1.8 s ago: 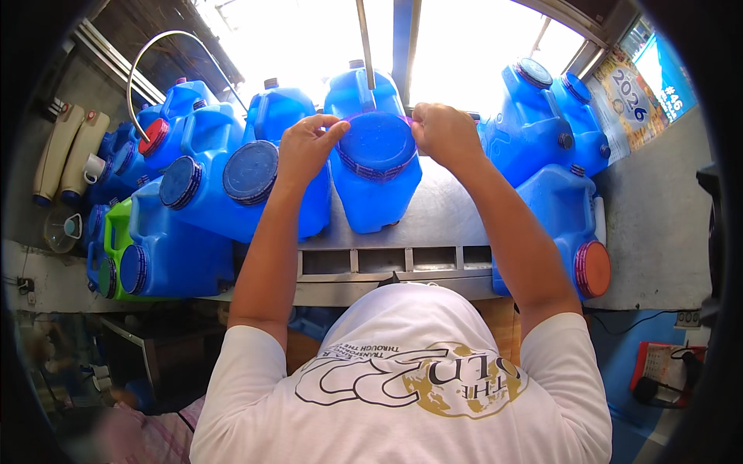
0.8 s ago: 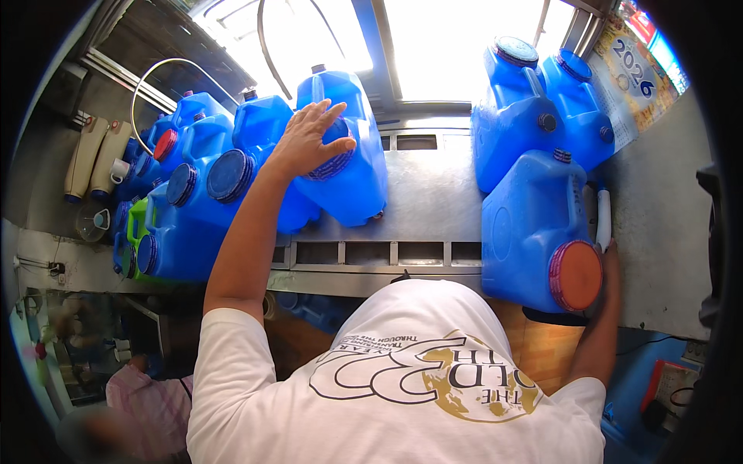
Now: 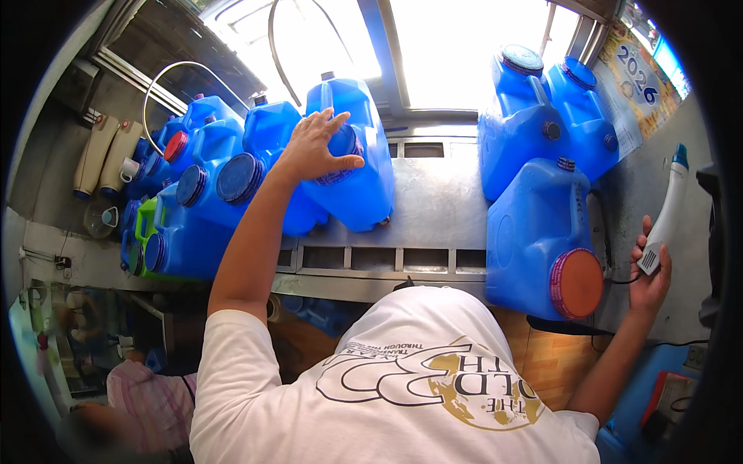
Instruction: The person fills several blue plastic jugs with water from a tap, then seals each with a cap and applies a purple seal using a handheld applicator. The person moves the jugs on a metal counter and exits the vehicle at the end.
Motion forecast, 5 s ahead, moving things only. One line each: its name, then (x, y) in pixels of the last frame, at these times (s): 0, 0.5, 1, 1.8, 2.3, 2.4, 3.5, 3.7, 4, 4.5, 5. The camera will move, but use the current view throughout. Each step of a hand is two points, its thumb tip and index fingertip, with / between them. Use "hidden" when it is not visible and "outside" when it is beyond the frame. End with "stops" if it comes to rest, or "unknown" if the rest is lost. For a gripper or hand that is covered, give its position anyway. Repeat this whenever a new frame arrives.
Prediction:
white heat gun with teal nozzle: (668, 211) (445, 188) (427, 170) (426, 161) (426, 160) (426, 159) (427, 161) (422, 156) (424, 156) (430, 160) (430, 159)
left hand: (361, 164)/(345, 113) (359, 175)/(350, 111) (347, 176)/(349, 117) (347, 175)/(347, 117) (346, 174)/(347, 118) (346, 174)/(347, 118) (341, 169)/(321, 106) (328, 182)/(288, 130) (316, 144)/(304, 117) (340, 127)/(348, 121) (342, 129)/(347, 124)
right hand: (664, 240)/(651, 222) (495, 219)/(466, 186) (454, 201)/(447, 172) (454, 191)/(447, 160) (455, 189)/(446, 158) (455, 190)/(446, 159) (462, 193)/(450, 161) (464, 191)/(452, 158) (470, 191)/(456, 156) (469, 197)/(456, 161) (472, 199)/(456, 159)

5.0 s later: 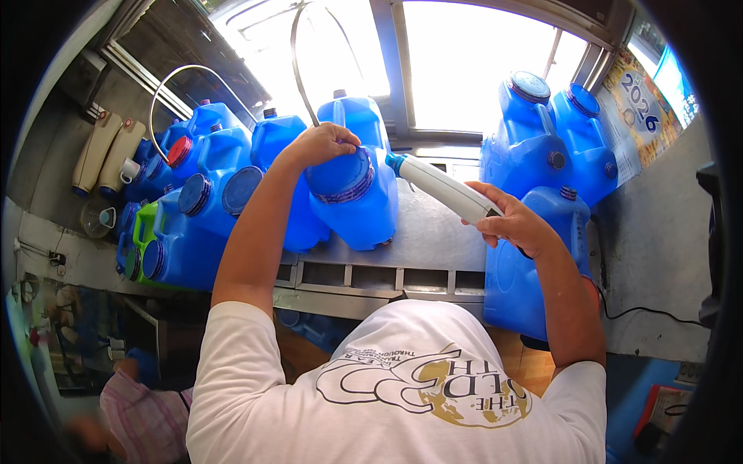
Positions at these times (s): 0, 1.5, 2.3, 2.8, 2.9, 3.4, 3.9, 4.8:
white heat gun with teal nozzle: (443, 189) (438, 202) (438, 200) (436, 198) (434, 198) (431, 170) (398, 143) (446, 172)
purple plastic cap seal: (344, 197) (342, 200) (339, 202) (364, 174) (362, 174) (342, 199) (349, 198) (351, 198)
left hand: (352, 150)/(357, 144) (353, 158)/(360, 148) (362, 192)/(358, 143) (364, 192)/(358, 140) (366, 192)/(357, 136) (351, 212)/(292, 159) (363, 206)/(298, 164) (365, 206)/(298, 164)
right hand: (480, 228)/(465, 186) (475, 240)/(459, 196) (475, 240)/(460, 197) (470, 238)/(456, 196) (468, 238)/(455, 196) (466, 200)/(453, 163) (427, 163)/(419, 132) (490, 198)/(470, 158)

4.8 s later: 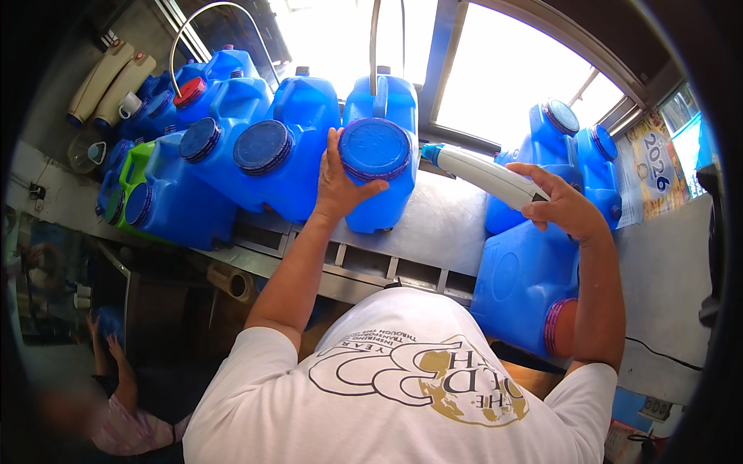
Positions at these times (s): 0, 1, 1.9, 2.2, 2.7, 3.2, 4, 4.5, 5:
white heat gun with teal nozzle: (485, 176) (472, 194) (456, 196) (477, 194) (458, 202) (430, 195) (406, 133) (464, 152) (470, 203)
left hand: (386, 188)/(327, 129) (395, 185)/(323, 139) (383, 189)/(330, 138) (382, 184)/(362, 145) (378, 190)/(331, 127) (372, 195)/(328, 135) (373, 196)/(327, 134) (346, 156)/(340, 117) (337, 153)/(336, 120)
right hand: (523, 212)/(508, 169) (512, 231)/(492, 183) (504, 243)/(480, 183) (520, 245)/(501, 185) (501, 252)/(484, 192) (479, 247)/(456, 182) (435, 164)/(429, 120) (504, 175)/(488, 133) (505, 246)/(494, 198)

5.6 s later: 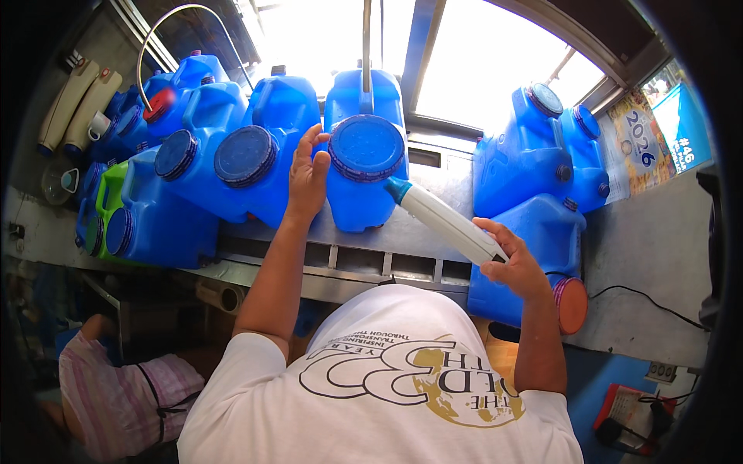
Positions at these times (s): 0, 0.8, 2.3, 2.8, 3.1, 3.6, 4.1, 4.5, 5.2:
white heat gun with teal nozzle: (447, 223) (442, 222) (435, 224) (449, 218) (446, 219) (446, 224) (445, 203) (439, 192) (411, 175)
purple plastic cap seal: (366, 177) (365, 176) (364, 177) (366, 177) (366, 177) (365, 176) (360, 175) (356, 174) (345, 171)
left hand: (326, 151)/(317, 123) (319, 150)/(312, 124) (328, 164)/(318, 131) (322, 161)/(312, 132) (327, 157)/(318, 130) (319, 164)/(311, 132) (314, 165)/(317, 134) (314, 168)/(315, 133) (310, 172)/(314, 134)
right hand: (483, 267)/(475, 220) (471, 272)/(467, 229) (466, 275)/(469, 226) (467, 277)/(470, 228) (465, 276)/(468, 229) (481, 276)/(478, 219) (495, 253)/(471, 190) (494, 241)/(461, 173) (470, 220)/(430, 155)

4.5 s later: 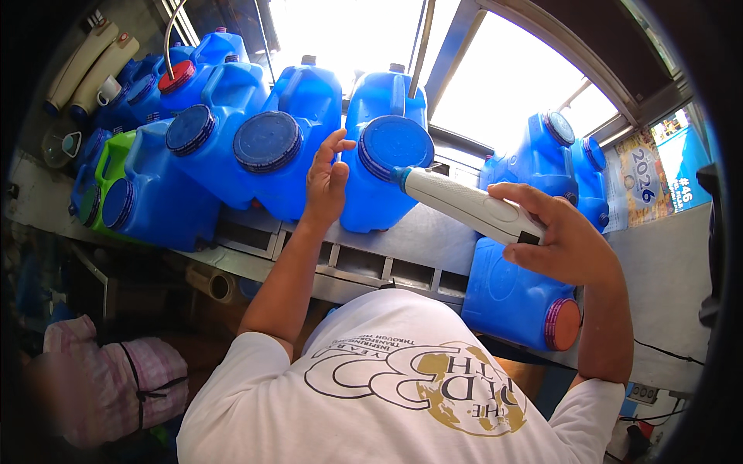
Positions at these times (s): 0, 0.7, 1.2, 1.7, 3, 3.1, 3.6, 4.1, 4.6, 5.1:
blue plastic jug with blue cap: (387, 150) (382, 148) (385, 149) (392, 151) (397, 158) (408, 158) (407, 158) (403, 148) (396, 150) (395, 149)
white heat gun with teal nozzle: (469, 205) (447, 185) (428, 155) (492, 215) (465, 227) (491, 225) (639, 329) (574, 291) (574, 287) (578, 281)
left hand: (345, 164)/(344, 129) (341, 167)/(344, 129) (331, 167)/(336, 126) (359, 126)/(363, 104) (361, 187)/(347, 146) (368, 186)/(348, 142) (374, 174)/(350, 126) (388, 190)/(353, 138) (391, 192)/(360, 139) (388, 191)/(364, 133)
right hand: (514, 257)/(492, 190) (499, 236)/(470, 169) (473, 203)/(444, 142) (509, 269)/(511, 224) (476, 295)/(486, 245) (506, 289)/(513, 241) (629, 361)/(635, 338) (576, 309)/(574, 300) (573, 292)/(584, 289) (433, 143)/(441, 121)

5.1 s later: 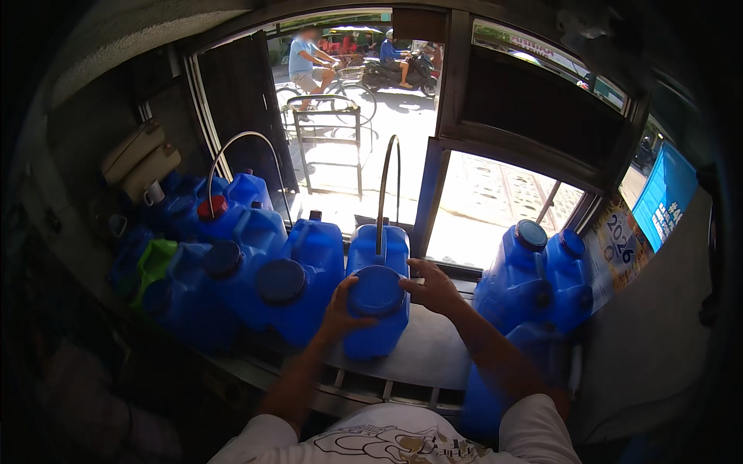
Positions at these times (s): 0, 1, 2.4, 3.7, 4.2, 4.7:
blue plastic jug with blue cap: (377, 290) (369, 288) (365, 288) (373, 299) (405, 324) (402, 318)
left hand: (374, 324)/(353, 279) (362, 323)/(344, 276) (376, 327)/(384, 276) (396, 301)/(384, 272) (395, 323)/(394, 300) (415, 270)/(402, 274)
right hand: (404, 283)/(412, 263) (403, 294)/(406, 286) (389, 296)/(400, 280) (488, 360)/(506, 340) (540, 376)/(556, 358) (539, 371)/(552, 358)

